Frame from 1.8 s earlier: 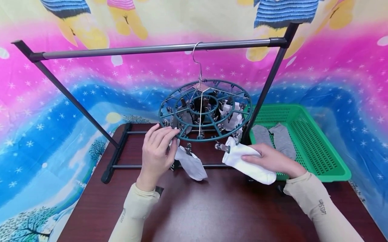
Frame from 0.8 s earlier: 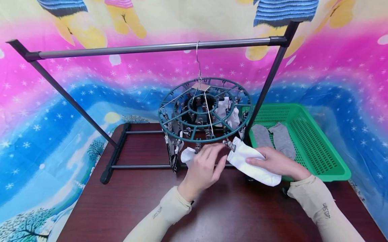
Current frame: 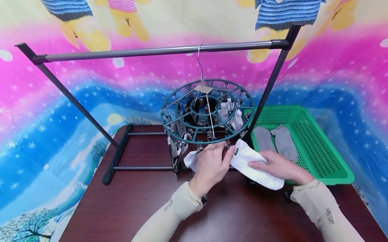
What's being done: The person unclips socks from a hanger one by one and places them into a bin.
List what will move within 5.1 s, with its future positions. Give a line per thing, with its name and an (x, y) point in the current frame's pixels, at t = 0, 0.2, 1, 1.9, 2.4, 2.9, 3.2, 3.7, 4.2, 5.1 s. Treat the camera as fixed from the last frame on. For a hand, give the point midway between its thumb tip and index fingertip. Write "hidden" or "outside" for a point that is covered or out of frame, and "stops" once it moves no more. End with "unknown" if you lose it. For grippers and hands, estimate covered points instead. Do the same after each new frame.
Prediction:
white sock: (255, 166) (255, 166) (271, 160) (272, 137) (273, 134) stops
left hand: (233, 148) (232, 149) (228, 146) (227, 147) (225, 147) (223, 145) (222, 146) (223, 147) (226, 149) (189, 140)
right hand: (251, 165) (251, 165) (266, 154) (267, 133) (277, 125) (285, 124) (287, 125) (285, 130) (283, 132) (283, 133)

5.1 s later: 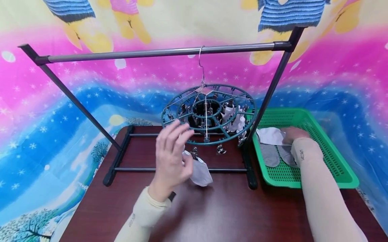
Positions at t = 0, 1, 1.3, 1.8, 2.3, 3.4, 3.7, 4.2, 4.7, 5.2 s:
white sock: (200, 171) (200, 171) (200, 171) (200, 171) (213, 175) (239, 176) (239, 175) (240, 176) (242, 177) (255, 167)
left hand: (189, 143) (188, 140) (189, 140) (196, 143) (200, 144) (223, 155) (227, 152) (228, 155) (227, 155) (222, 152)
right hand: (285, 136) (284, 129) (270, 124) (226, 163) (217, 173) (233, 174) (234, 174) (233, 174) (235, 176) (249, 164)

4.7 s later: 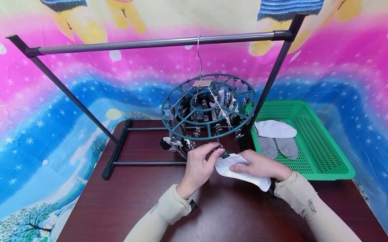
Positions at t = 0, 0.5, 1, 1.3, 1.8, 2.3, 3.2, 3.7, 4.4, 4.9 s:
white sock: (241, 171) (255, 161) (289, 139) (288, 139) (276, 141) (276, 142) (279, 147) stops
left hand: (225, 149) (221, 146) (220, 146) (218, 146) (215, 145) (213, 145) (212, 145) (210, 144) (209, 144) (211, 146)
right hand: (234, 169) (248, 157) (280, 134) (283, 132) (273, 144) (277, 138) (274, 140) (278, 139) (282, 140) (284, 141)

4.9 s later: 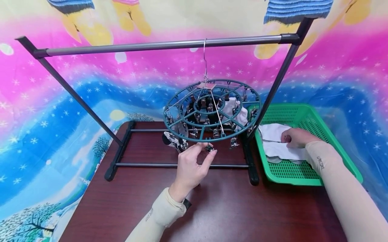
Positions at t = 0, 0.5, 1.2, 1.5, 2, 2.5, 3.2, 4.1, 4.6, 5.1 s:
black and white checkered sock: (182, 145) (182, 145) (182, 145) (182, 145) (182, 145) (213, 164) (228, 171) (235, 172) (239, 172) (243, 175)
left hand: (216, 149) (216, 150) (173, 126) (175, 127) (184, 135) (198, 139) (201, 147) (230, 151) (228, 151) (224, 148)
right hand: (288, 144) (289, 145) (288, 146) (282, 136) (252, 157) (214, 166) (224, 170) (230, 172) (237, 172) (242, 175)

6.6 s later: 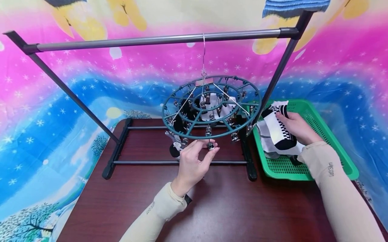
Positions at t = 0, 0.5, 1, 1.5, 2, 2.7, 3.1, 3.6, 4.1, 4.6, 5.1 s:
black and white checkered sock: (278, 127) (269, 129) (267, 137) stops
left hand: (219, 146) (219, 147) (219, 146) (219, 147) (218, 147) (219, 148) (218, 148) (219, 149) (216, 149) (181, 133) (171, 121)
right hand: (278, 116) (270, 115) (267, 121) (272, 127) (274, 127) (272, 130) stops

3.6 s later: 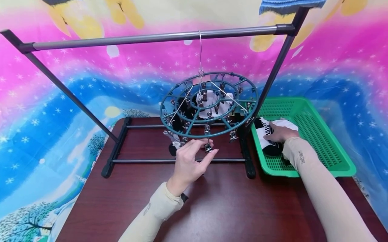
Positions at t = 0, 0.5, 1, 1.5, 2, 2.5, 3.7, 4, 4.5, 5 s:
black and white checkered sock: (175, 148) (175, 148) (175, 148) (175, 148) (175, 148) (175, 148) (224, 164) (232, 169) (235, 170) (237, 168)
left hand: (217, 147) (213, 147) (178, 131) (169, 120) (170, 123) (180, 130) (191, 133) (197, 149) (213, 145) (211, 147)
right hand: (270, 129) (270, 129) (271, 130) (271, 129) (275, 122) (252, 137) (221, 156) (224, 156) (225, 163) (233, 166)

